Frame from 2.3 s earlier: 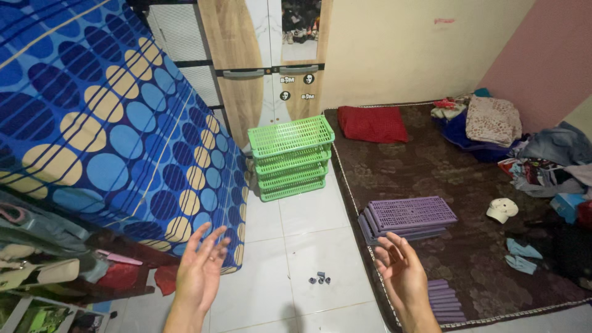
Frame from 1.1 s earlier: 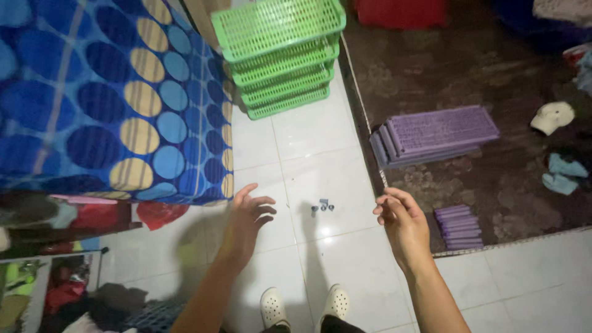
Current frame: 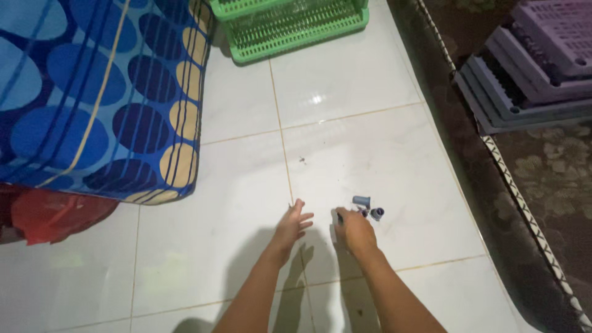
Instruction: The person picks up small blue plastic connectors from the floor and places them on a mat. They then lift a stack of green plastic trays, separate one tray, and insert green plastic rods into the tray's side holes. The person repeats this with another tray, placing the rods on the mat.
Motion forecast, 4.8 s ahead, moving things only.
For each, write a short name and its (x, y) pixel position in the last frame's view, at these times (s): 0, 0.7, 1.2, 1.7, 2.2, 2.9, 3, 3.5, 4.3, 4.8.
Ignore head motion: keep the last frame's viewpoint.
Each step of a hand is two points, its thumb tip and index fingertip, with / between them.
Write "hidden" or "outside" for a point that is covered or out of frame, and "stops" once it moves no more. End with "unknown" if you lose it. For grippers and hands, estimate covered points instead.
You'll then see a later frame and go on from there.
small purple-blue plastic connector: (339, 218) (286, 254) (257, 303) hidden hidden hidden hidden hidden hidden hidden
left hand: (298, 202)/(301, 204) (308, 190)/(313, 189) (316, 183)/(319, 176) (212, 1)/(359, 71) unknown
right hand: (336, 224)/(337, 209) (327, 193)/(323, 190) (331, 182)/(323, 185) (540, 81)/(449, 91) unknown

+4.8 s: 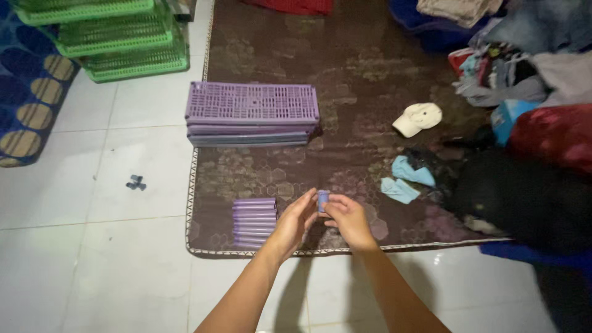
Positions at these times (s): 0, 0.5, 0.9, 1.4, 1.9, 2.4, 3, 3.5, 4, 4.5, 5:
left hand: (305, 196)/(315, 189) (318, 208)/(314, 203) (322, 210)/(311, 202) (312, 206)/(300, 200) (180, 224)/(214, 193) unknown
right hand: (327, 205)/(324, 199) (321, 210)/(321, 209) (318, 207)/(323, 208) (320, 207)/(328, 207) (336, 205)/(310, 200) unknown

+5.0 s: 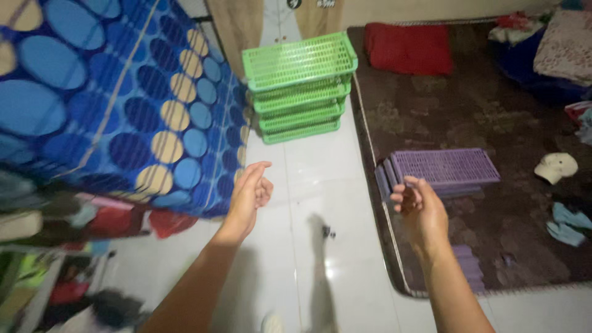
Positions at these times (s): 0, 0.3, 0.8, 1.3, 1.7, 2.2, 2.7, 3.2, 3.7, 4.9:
small blue plastic connector: (333, 235) (333, 235) (333, 235) (334, 224) (332, 208) (322, 182) (319, 180) (399, 254) outside outside
left hand: (259, 168)/(270, 166) (298, 184)/(299, 181) (318, 210)/(319, 211) (331, 216)/(332, 218) (326, 203)/(329, 202) (318, 184)/(318, 176) (295, 177)/(307, 172) (360, 239)/(374, 237) outside outside
right hand: (422, 181)/(406, 179) (377, 192)/(372, 190) (338, 215)/(339, 210) (335, 226)/(335, 223) (337, 209)/(337, 205) (330, 185)/(326, 180) (333, 187)/(328, 179) (413, 264)/(407, 247) outside outside

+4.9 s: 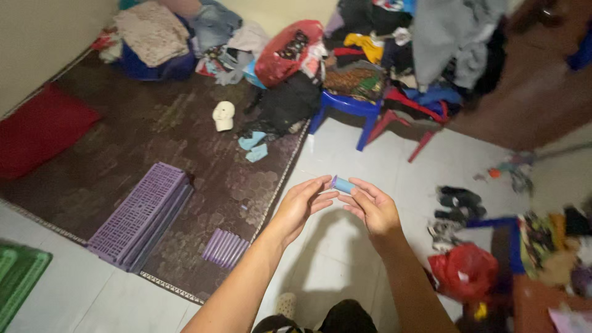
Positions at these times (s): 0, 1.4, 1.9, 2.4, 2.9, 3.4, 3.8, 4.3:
small blue plastic connector: (342, 184) (244, 168) (255, 201) (258, 205) (241, 205) stops
left hand: (316, 181)/(330, 179) (248, 164)/(238, 168) (260, 197)/(251, 204) (267, 205)/(252, 209) (273, 198)/(255, 208) (263, 204)/(238, 227) (279, 313)/outside outside
right hand: (356, 190)/(349, 180) (248, 157)/(244, 158) (257, 196)/(256, 196) (267, 203)/(258, 201) (264, 180)/(258, 178) (244, 160)/(232, 165) (232, 212)/(218, 225) outside

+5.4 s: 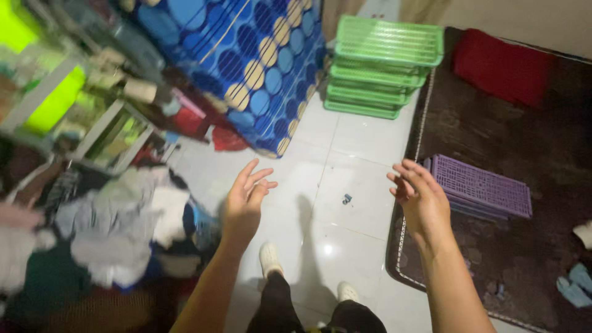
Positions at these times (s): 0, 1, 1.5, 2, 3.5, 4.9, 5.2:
small blue plastic connector: (345, 202) (345, 202) (345, 202) (360, 209) (403, 213) outside outside
left hand: (263, 183)/(257, 162) (348, 183)/(346, 178) (350, 205)/(346, 202) (349, 208)/(345, 206) (394, 207)/(405, 201) outside outside
right hand: (411, 171)/(404, 161) (381, 192)/(381, 193) (359, 205)/(366, 200) (358, 205)/(360, 204) (413, 218)/(414, 216) outside outside

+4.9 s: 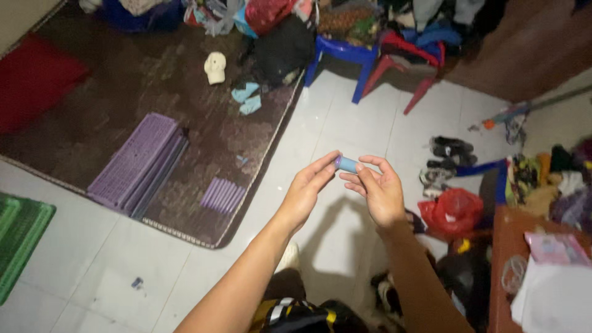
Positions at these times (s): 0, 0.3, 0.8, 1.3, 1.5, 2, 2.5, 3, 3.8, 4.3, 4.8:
small blue plastic connector: (347, 164) (335, 87) (289, 13) (237, 61) (238, 101) (245, 156) (250, 162) (228, 124) hidden hidden hidden
left hand: (332, 167)/(338, 153) (323, 93)/(325, 84) (286, 20)/(277, 19) (245, 62)/(229, 68) (246, 103)/(232, 109) (252, 156)/(240, 160) (253, 162)/(244, 169) (234, 125)/(221, 138) (227, 245)/(205, 268) outside outside
right hand: (361, 166)/(359, 159) (348, 90)/(346, 88) (296, 12)/(291, 12) (241, 60)/(237, 63) (243, 102)/(239, 102) (253, 156)/(247, 155) (257, 160)/(250, 158) (237, 120)/(231, 122) (185, 151)/(173, 162) (142, 279)/(132, 289) outside

